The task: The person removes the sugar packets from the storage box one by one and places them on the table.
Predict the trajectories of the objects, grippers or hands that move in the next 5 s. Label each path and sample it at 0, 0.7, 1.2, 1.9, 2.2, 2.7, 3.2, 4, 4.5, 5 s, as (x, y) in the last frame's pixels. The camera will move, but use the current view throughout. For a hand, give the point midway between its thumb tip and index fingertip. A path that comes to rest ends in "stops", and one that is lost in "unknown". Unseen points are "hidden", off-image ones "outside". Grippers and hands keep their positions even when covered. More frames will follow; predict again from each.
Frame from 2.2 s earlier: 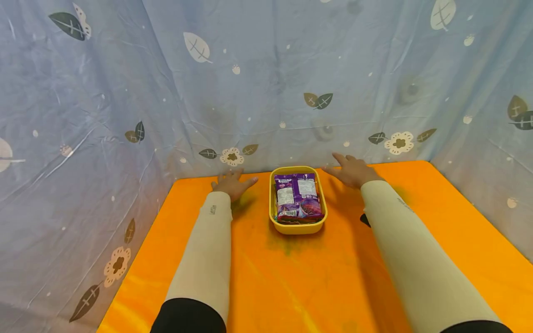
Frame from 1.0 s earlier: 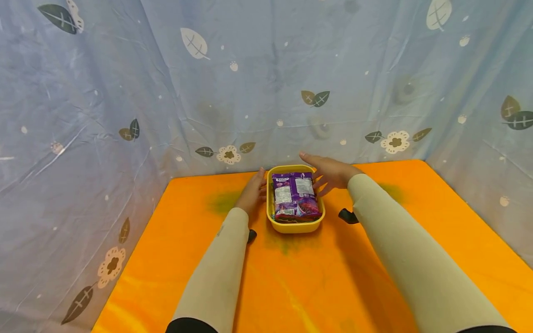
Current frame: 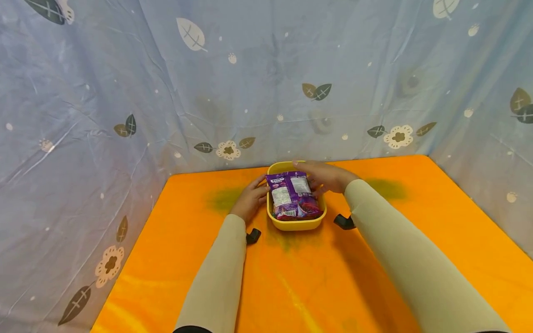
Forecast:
purple candy packet: (293, 195) (291, 196) (291, 194) (293, 190) (296, 186) (298, 184) (312, 177) (336, 178) (348, 179) (350, 185)
right hand: (297, 166) (292, 180) (289, 191) (297, 181) (300, 177) (302, 176) (315, 168) (341, 167) (353, 168) (353, 175)

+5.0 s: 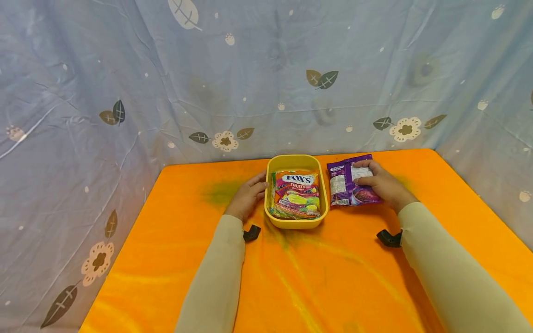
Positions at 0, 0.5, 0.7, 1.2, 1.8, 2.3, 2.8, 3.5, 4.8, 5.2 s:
right hand: (358, 170) (355, 168) (353, 169) (352, 170) (361, 170) (370, 171) (369, 168) (349, 160) (314, 168) (300, 172)

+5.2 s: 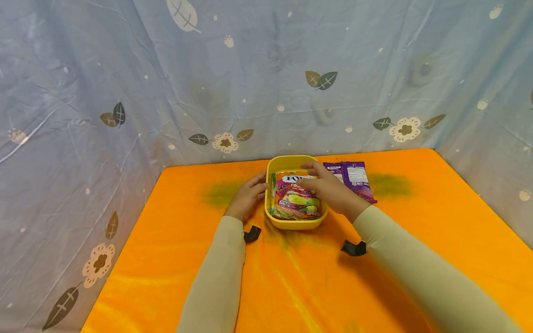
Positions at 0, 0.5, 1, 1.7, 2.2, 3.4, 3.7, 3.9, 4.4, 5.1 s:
red-orange Fox's Fruits candy packet: (297, 193) (295, 194) (295, 193) (293, 194) (294, 198) (294, 198) (295, 197) (296, 195) (298, 190) (304, 183)
right hand: (300, 172) (300, 172) (300, 175) (288, 182) (288, 187) (288, 188) (289, 186) (291, 185) (294, 180) (302, 170)

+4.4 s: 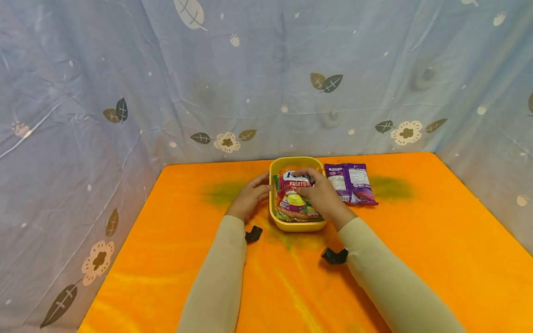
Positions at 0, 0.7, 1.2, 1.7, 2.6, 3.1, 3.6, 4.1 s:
red-orange Fox's Fruits candy packet: (300, 191) (305, 183) (321, 177) (338, 174) (371, 175) (384, 180) (396, 183) (398, 186)
right hand: (297, 180) (305, 171) (321, 162) (339, 158) (374, 159) (385, 165) (395, 166) (395, 172)

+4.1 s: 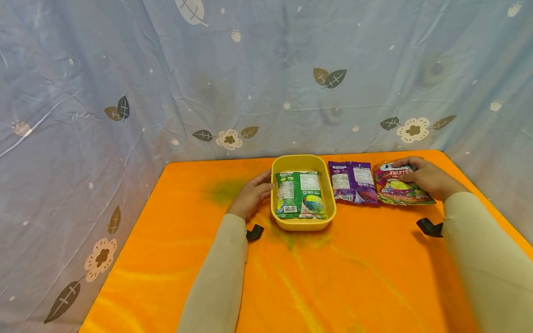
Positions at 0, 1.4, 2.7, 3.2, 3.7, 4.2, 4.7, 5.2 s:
right hand: (399, 169) (408, 172) (380, 154) (358, 156) (331, 161) (310, 173) (300, 180) (299, 181)

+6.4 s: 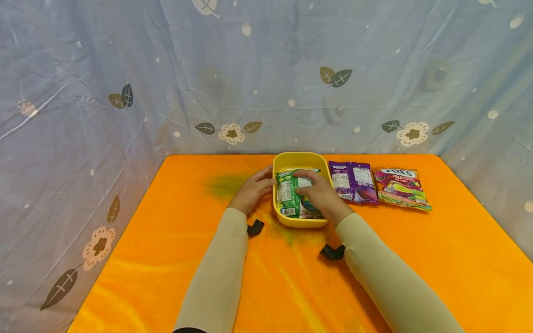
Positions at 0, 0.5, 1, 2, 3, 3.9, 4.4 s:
green candy packet: (299, 193) (299, 190) (297, 186) (300, 176) (313, 176) (355, 183) (373, 192)
right hand: (296, 181) (296, 178) (298, 175) (309, 164) (322, 164) (366, 169) (382, 179)

